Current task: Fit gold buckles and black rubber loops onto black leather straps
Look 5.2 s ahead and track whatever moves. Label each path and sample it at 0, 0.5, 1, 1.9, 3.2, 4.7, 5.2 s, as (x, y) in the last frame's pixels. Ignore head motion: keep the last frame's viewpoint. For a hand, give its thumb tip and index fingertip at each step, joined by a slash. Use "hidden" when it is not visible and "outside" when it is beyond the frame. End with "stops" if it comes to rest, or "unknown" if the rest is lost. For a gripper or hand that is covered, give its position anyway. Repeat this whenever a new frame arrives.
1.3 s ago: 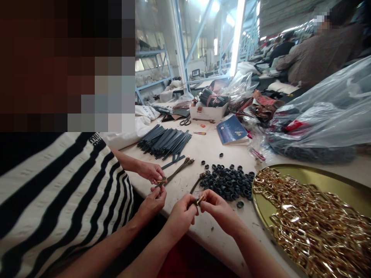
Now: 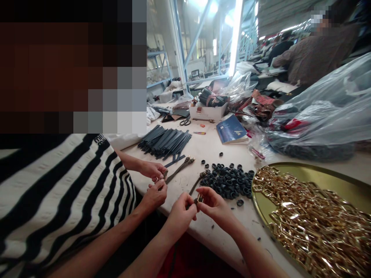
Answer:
black leather strap with gold buckle: (197, 201) (197, 205) (194, 215) (191, 214) (197, 208) (194, 204) (194, 207)
left hand: (196, 206)/(194, 207) (197, 210)/(196, 208) (198, 213)/(196, 209) (192, 216)/(198, 202) (197, 204)/(197, 216) (193, 205)/(194, 214) (194, 208)/(197, 215)
right hand: (197, 204)/(197, 191) (197, 208)/(196, 203) (201, 209)/(198, 206) (200, 206)/(201, 206) (198, 204)/(201, 203) (200, 200)/(197, 196) (199, 203)/(196, 200)

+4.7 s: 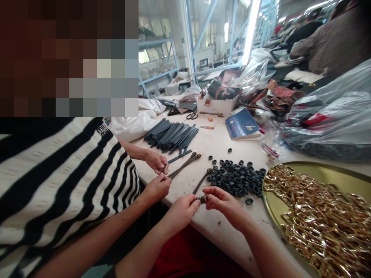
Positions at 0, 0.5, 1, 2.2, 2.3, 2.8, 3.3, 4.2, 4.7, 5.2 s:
black leather strap with gold buckle: (201, 200) (200, 202) (205, 200) (205, 201) (205, 204) (203, 205) (203, 209) (201, 204) (202, 204) (201, 200)
left hand: (200, 201)/(201, 209) (201, 204)/(204, 211) (204, 202)/(206, 209) (207, 204)/(208, 207) (207, 205)/(208, 208) (203, 207)/(206, 209) (203, 213)/(206, 213) (200, 208)/(201, 208) (204, 206)/(204, 208) (203, 204)/(204, 203)
right hand: (208, 196)/(203, 192) (206, 199)/(203, 196) (212, 194)/(207, 191) (211, 197)/(208, 191) (210, 198)/(208, 196) (208, 204)/(209, 205) (208, 209)/(212, 209) (207, 201)/(206, 203) (209, 203)/(205, 199) (201, 207)/(202, 199)

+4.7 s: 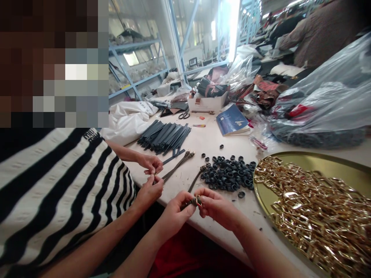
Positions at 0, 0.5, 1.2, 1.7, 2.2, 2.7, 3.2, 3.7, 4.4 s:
left hand: (196, 205)/(196, 206) (195, 203)/(196, 202) (199, 200)/(196, 203) (199, 201)/(198, 202) (196, 205)/(198, 205) (196, 200)/(198, 210) (195, 200)/(197, 211) (196, 205)/(199, 213) (190, 209)/(194, 220)
right hand: (200, 201)/(197, 198) (194, 205)/(195, 197) (195, 200)/(200, 197) (201, 192)/(199, 196) (201, 196)/(200, 199) (202, 191)/(198, 195) (200, 192)/(196, 190) (200, 193)/(197, 190) (193, 201)/(192, 209)

